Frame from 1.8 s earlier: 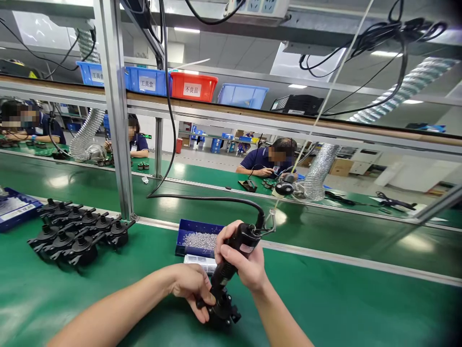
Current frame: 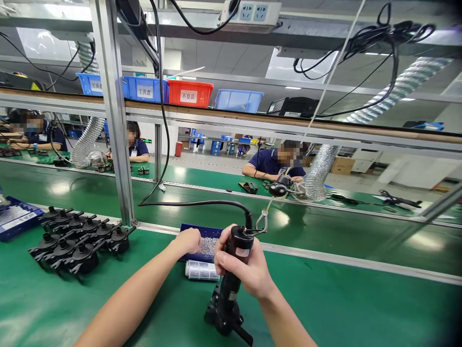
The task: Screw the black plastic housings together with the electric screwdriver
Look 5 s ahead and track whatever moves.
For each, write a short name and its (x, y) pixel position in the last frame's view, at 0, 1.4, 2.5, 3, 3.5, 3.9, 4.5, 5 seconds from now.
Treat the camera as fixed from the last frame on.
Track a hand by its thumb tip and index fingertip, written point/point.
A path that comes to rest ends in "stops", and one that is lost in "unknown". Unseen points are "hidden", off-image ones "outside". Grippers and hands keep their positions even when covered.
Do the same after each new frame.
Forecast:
black electric screwdriver: (234, 268) hidden hidden hidden (238, 284) (237, 280) (242, 271) (240, 264)
black plastic housing: (225, 316) hidden hidden hidden (209, 327) (205, 325) (217, 320) (219, 312)

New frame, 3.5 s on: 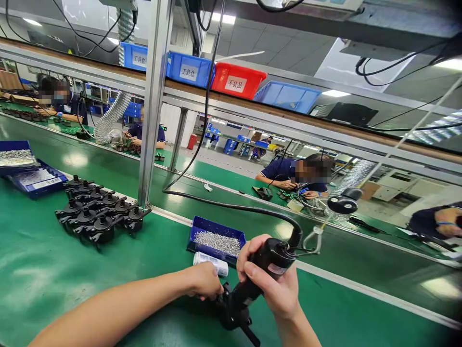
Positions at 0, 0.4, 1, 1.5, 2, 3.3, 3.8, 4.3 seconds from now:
black electric screwdriver: (258, 278) (258, 273) (264, 266) (262, 259) (259, 256) (249, 252) (262, 256) (256, 254)
black plastic housing: (235, 312) (237, 311) (249, 309) (257, 303) (263, 304) (281, 330) stops
left hand: (241, 299)/(243, 295) (249, 294)/(242, 290) (267, 314)/(247, 295) (264, 310)/(247, 293) (261, 305)/(249, 290) unknown
right hand: (272, 260)/(278, 251) (270, 260)/(276, 251) (281, 253)/(287, 247) (285, 249)/(288, 242) (278, 250)/(282, 242) (267, 233)/(271, 232) (275, 237)/(279, 237) (268, 236)/(271, 236)

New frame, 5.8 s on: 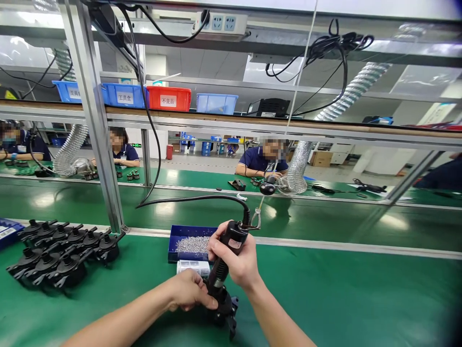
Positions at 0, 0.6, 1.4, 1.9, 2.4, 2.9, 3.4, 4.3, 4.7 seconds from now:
black electric screwdriver: (226, 255) (225, 255) (222, 254) (222, 251) (236, 248) (220, 251) (218, 250) (237, 241) (234, 241)
black plastic housing: (222, 309) (225, 306) (227, 306) (232, 303) (215, 286) (214, 271) (218, 277) (234, 251) (228, 264)
left hand: (247, 305)/(231, 294) (248, 306)/(234, 293) (248, 301)/(234, 294) (244, 298)/(237, 287) (250, 316)/(245, 261) (251, 311)/(252, 285) (251, 308)/(250, 274) (247, 303)/(244, 265) (246, 304)/(243, 264)
right hand: (237, 236)/(244, 235) (239, 234)/(245, 233) (256, 241)/(239, 228) (237, 240)/(238, 233) (251, 236)/(253, 230) (226, 243)/(231, 239) (225, 239)/(232, 238) (242, 240)/(248, 239) (240, 235)/(247, 237)

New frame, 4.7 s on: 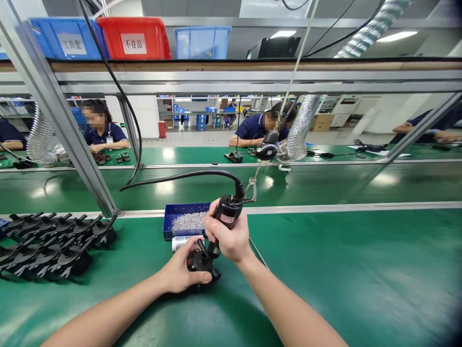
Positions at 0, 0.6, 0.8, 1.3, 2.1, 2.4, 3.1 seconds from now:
black electric screwdriver: (224, 223) (223, 231) (221, 235) (223, 238) (217, 229) (215, 229) (207, 233)
black plastic housing: (201, 264) (202, 268) (203, 267) (202, 270) (208, 279) (208, 279) (206, 286)
left hand: (241, 277)/(237, 240) (233, 288)/(237, 239) (235, 288)/(237, 239) (235, 289)/(237, 240) (246, 292)/(243, 250) stops
right hand: (230, 215)/(238, 216) (230, 238)/(233, 226) (228, 242)/(231, 234) (229, 246)/(232, 238) (223, 224)/(229, 220) (221, 227)/(226, 223) (219, 223)/(225, 220)

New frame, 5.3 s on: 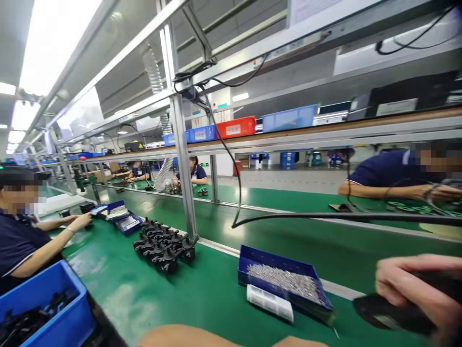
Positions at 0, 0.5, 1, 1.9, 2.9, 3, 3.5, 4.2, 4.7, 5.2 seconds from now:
black electric screwdriver: hidden hidden outside (439, 295) (316, 279) (316, 278) (315, 274) (311, 272) (308, 270) (292, 275)
black plastic housing: (167, 263) (165, 264) (188, 276) (314, 341) (302, 323) (301, 322) (305, 322) (307, 325) (305, 337) (305, 337)

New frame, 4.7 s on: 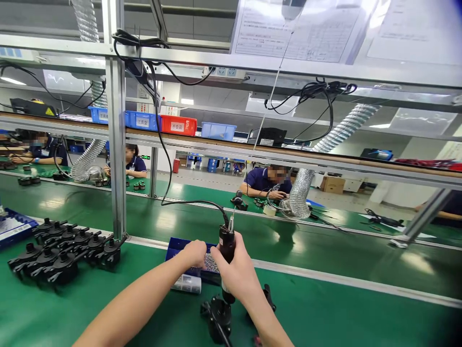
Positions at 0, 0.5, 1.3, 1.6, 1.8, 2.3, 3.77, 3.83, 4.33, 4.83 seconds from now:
black electric screwdriver: (227, 258) (216, 267) (234, 263) (234, 263) (233, 263) (231, 264) (226, 264) (229, 264) stops
right hand: (240, 243)/(247, 235) (231, 250)/(235, 242) (245, 242)/(251, 239) (246, 242)/(251, 239) (245, 243)/(250, 239) (243, 247)/(248, 243) (240, 248)/(245, 244) (245, 249)/(249, 244) (243, 249)/(246, 244) (242, 251)/(244, 245)

